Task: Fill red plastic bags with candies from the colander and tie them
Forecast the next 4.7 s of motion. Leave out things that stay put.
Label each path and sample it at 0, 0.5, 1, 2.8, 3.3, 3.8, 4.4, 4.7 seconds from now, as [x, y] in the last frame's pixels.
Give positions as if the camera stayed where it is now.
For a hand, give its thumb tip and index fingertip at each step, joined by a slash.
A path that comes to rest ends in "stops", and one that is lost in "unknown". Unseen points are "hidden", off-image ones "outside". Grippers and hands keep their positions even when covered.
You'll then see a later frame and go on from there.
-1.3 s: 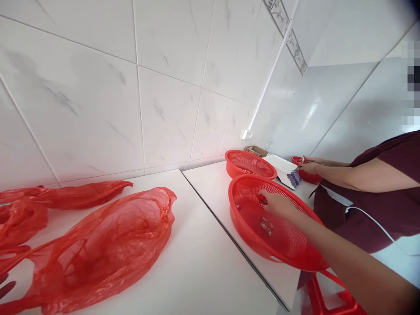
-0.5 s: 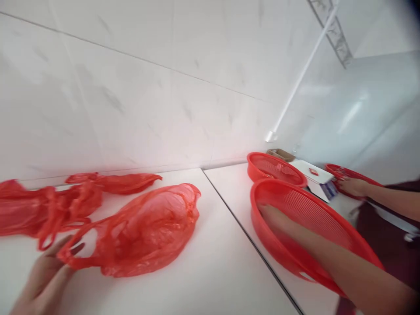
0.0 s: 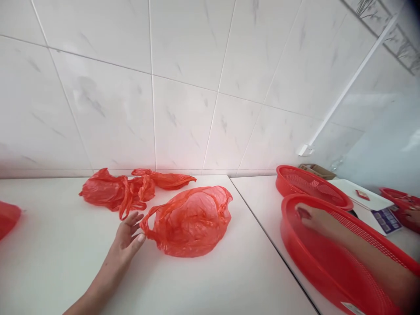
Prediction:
red plastic bag: [190, 222] [185, 225] [186, 223] [183, 221] [184, 220] [188, 203] [194, 214] [190, 217]
handful of wrapped candies: hidden [194, 216] [186, 220] [187, 216] [187, 215] hidden hidden hidden
left hand: [144, 229]/[139, 212] [151, 235]/[141, 212] [155, 230]/[146, 212] unknown

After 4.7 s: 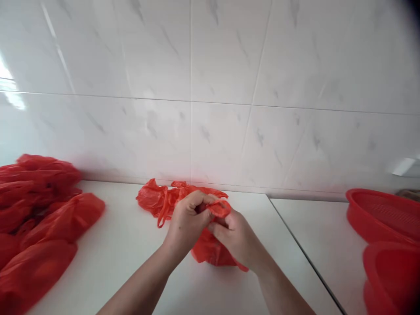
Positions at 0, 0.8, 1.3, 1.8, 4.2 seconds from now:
red plastic bag: [213, 243] [218, 245] [223, 247] [217, 248] [77, 259]
left hand: [217, 207]/[216, 208] [201, 219]/[206, 225] [213, 227]/[217, 236] [205, 216]/[204, 228] [120, 239]/[126, 214]
right hand: [210, 221]/[205, 212] [227, 210]/[216, 226] [224, 205]/[213, 209] [220, 230]/[210, 216] [246, 217]/[245, 216]

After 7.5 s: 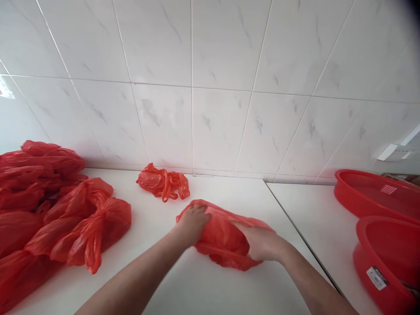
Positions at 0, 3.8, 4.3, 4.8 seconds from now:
handful of wrapped candies: hidden hidden outside [237, 228]

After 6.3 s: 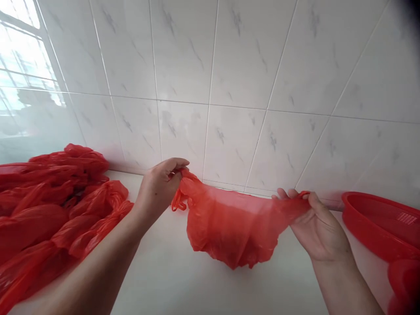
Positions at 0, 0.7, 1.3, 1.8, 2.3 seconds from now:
red plastic bag: [233, 227] [228, 227] [235, 241] stops
left hand: [182, 175]/[189, 164] [212, 185]/[209, 187] [239, 222]/[248, 212] [226, 204]/[226, 211] [227, 213]/[224, 219]
right hand: [309, 191]/[305, 197] [278, 184]/[262, 190] [244, 195]/[236, 212] [247, 207]/[233, 216] [244, 206]/[235, 199]

